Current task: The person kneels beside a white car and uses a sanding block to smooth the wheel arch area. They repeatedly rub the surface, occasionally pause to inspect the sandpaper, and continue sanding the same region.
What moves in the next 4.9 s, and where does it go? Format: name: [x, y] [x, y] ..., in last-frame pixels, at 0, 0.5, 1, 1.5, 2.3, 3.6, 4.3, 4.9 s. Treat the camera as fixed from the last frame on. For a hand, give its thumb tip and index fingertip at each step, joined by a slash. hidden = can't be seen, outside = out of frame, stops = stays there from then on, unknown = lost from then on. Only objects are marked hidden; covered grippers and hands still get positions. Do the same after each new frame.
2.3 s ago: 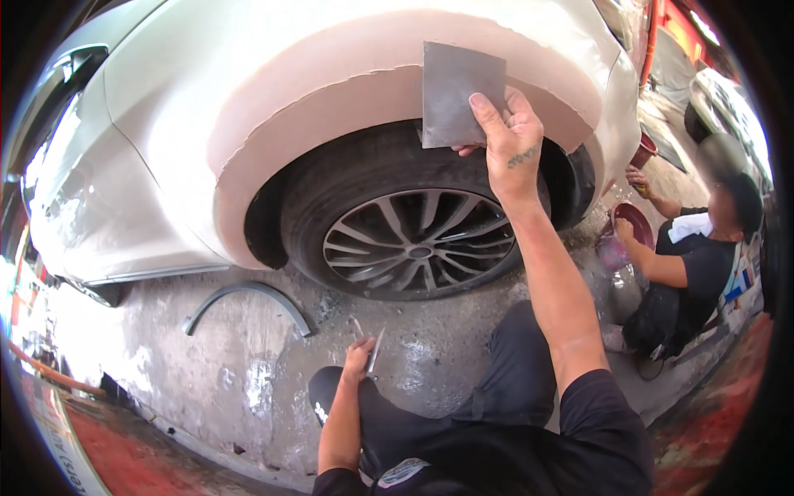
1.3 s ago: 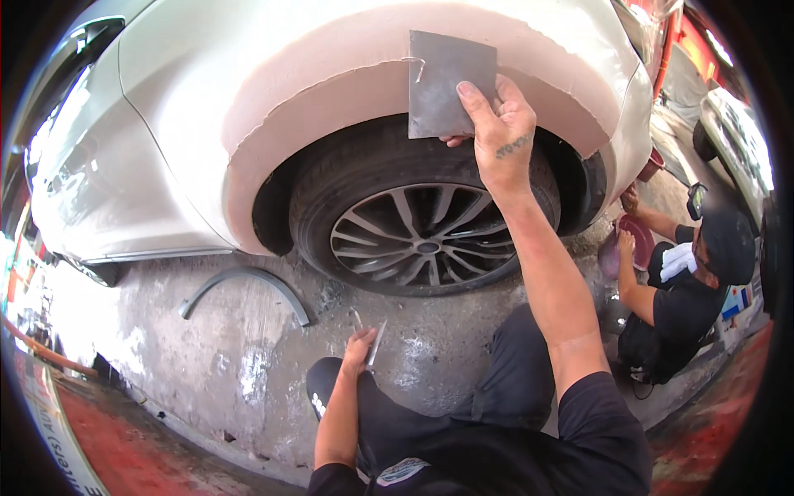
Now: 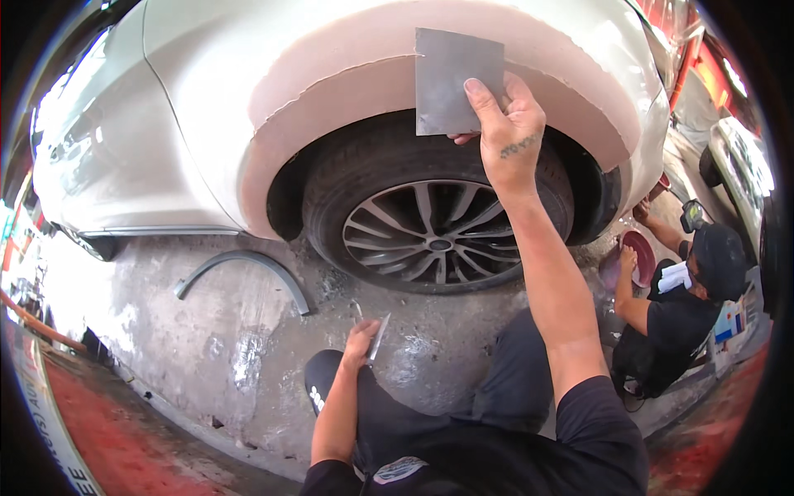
gray metal putty spreader: [457, 82] [429, 79] [399, 78] [386, 82] [355, 92] [311, 106] [303, 112] [283, 132]
right hand: [476, 82]/[473, 80] [445, 74]/[443, 74] [411, 74]/[413, 74] [398, 77]/[402, 74] [363, 86]/[368, 85] [315, 101]/[324, 97] [303, 109]/[312, 104] [291, 124]/[296, 113]

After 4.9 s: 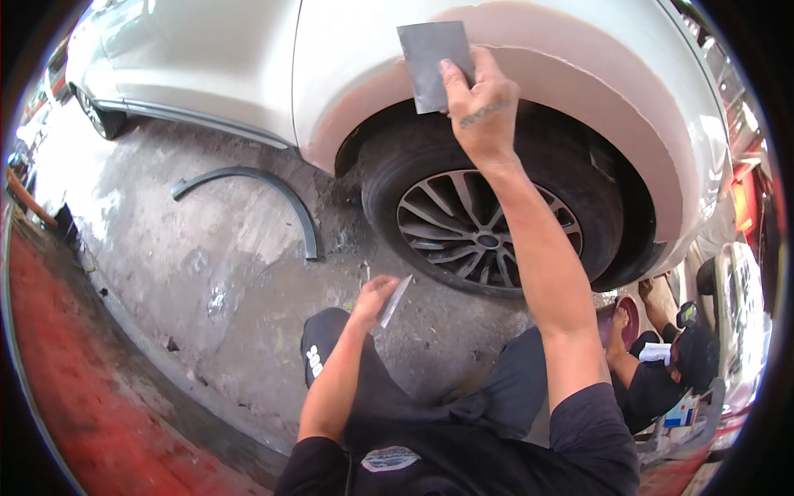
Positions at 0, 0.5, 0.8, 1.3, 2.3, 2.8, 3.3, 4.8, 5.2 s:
gray metal putty spreader: [437, 64] [482, 185] [496, 238] [665, 217] [661, 216] [658, 198] [659, 192] [566, 151] [642, 251]
gray metal putty spreader: [395, 301] [356, 289] [346, 292] [360, 297] [358, 298] [357, 300] [360, 300] [360, 299] [354, 297]
left hand: [395, 281]/[400, 283] [358, 274]/[364, 273] [348, 274]/[354, 273] [363, 276]/[368, 279] [363, 279]/[369, 282] [364, 279]/[369, 282] [366, 280]/[371, 283] [369, 279]/[373, 281] [362, 279]/[367, 282]
right hand: [453, 61]/[458, 55] [393, 265]/[394, 257] [517, 247]/[515, 238] [670, 228]/[665, 223] [667, 227]/[662, 221] [668, 213]/[662, 202] [669, 203]/[663, 194] [583, 169]/[591, 157] [645, 261]/[642, 252]

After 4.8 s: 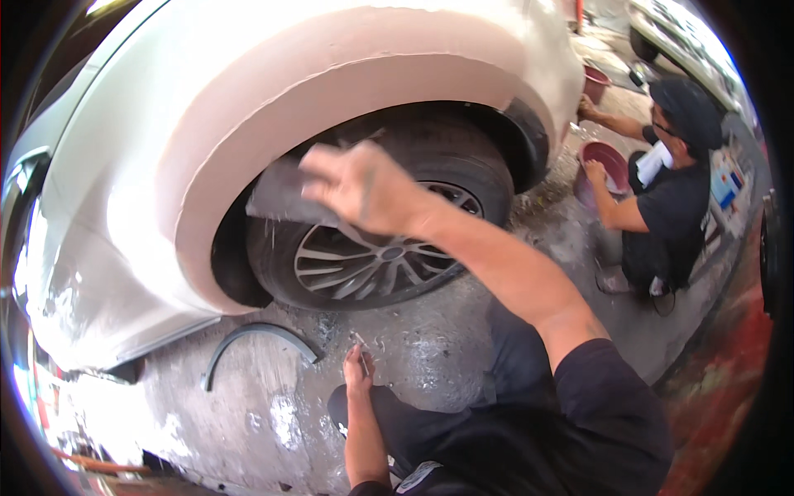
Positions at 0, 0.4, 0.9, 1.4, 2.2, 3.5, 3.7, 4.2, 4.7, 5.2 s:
gray metal putty spreader: [292, 193] [509, 129] [527, 105] [523, 100] [501, 85] [562, 74] [546, 62] [533, 56] [525, 61] [576, 93]
right hand: [323, 181]/[323, 160] [520, 135]/[514, 128] [539, 108]/[531, 106] [534, 103]/[525, 98] [514, 86]/[503, 82] [580, 79]/[575, 67] [563, 55]/[555, 50] [553, 37]/[543, 39] [547, 46]/[539, 49] [584, 79]/[580, 69]

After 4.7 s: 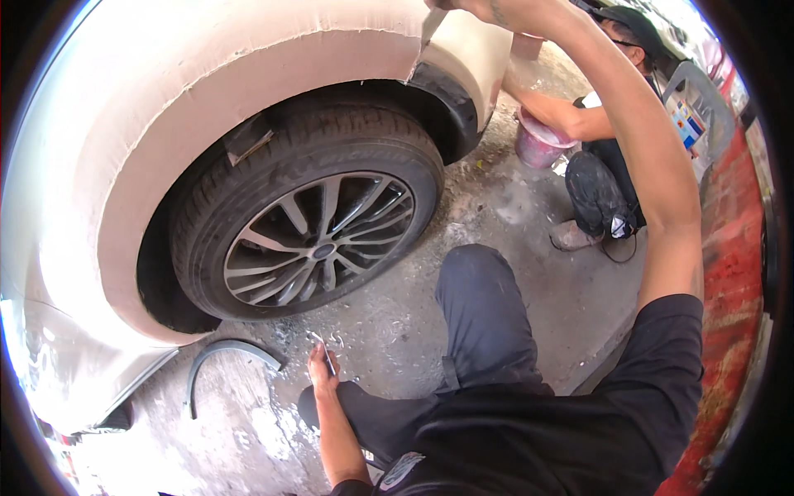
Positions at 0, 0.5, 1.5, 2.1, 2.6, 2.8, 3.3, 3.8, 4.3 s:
gray metal putty spreader: [434, 20] [504, 49] [461, 70] [439, 137] [402, 56] [341, 76] [322, 48] [264, 119] [277, 80]
gray metal putty spreader: [329, 361] [329, 361] [331, 358] [330, 347] [332, 346] [330, 348] [334, 344] [331, 338] [327, 339]
right hand: outside/[451, 4] [512, 32]/[508, 22] [473, 67]/[473, 57] [464, 129]/[458, 111] [422, 54]/[414, 49] [381, 59]/[376, 48] [338, 40]/[333, 37] [271, 121]/[273, 106] [274, 94]/[279, 81]

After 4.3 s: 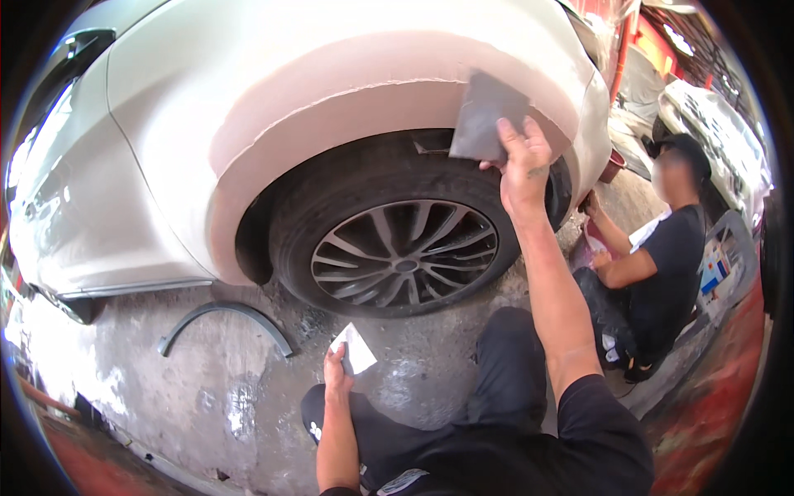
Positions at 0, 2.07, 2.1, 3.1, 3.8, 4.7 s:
gray metal putty spreader: [489, 119] [348, 353] [350, 348] [492, 220] [543, 183] [506, 85]
gray metal putty spreader: [354, 350] [337, 363] [342, 365] [362, 284] [520, 306] [411, 265]
left hand: [341, 345]/[344, 338] [329, 362]/[339, 365] [336, 366]/[344, 369] [339, 225]/[376, 274] [474, 249]/[468, 254] [391, 209]/[425, 251]
right hand: [487, 127]/[484, 120] [360, 355]/[347, 336] [363, 353]/[350, 333] [523, 224]/[403, 149] [542, 169]/[534, 186] [528, 119]/[492, 75]

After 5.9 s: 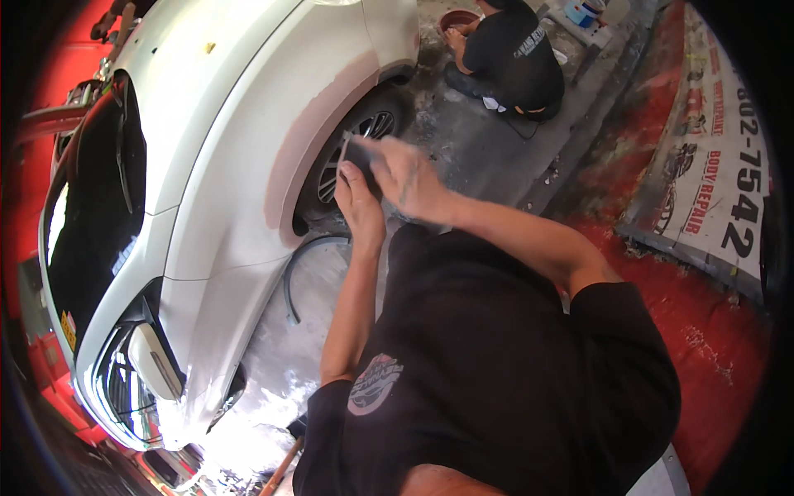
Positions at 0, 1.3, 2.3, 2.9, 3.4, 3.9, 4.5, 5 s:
gray metal putty spreader: [362, 148] [374, 139] [377, 137] [351, 182] [361, 164] [372, 172] [345, 217] [382, 124]
gray metal putty spreader: [361, 171] [364, 166] [366, 176] [343, 198] [366, 203] [338, 199] [355, 238] [390, 217]
left hand: [342, 160]/[358, 144] [354, 161]/[363, 148] [368, 176]/[366, 160] [327, 189]/[345, 169] [350, 203]/[358, 187] [307, 211]/[318, 192] [353, 211]/[365, 205] [380, 193]/[388, 205]
right hand: [376, 169]/[358, 148] [383, 166]/[369, 142] [384, 154]/[370, 130] [366, 189]/[349, 167] [370, 176]/[362, 159] [392, 178]/[366, 162] [368, 247]/[334, 242] [388, 122]/[382, 116]

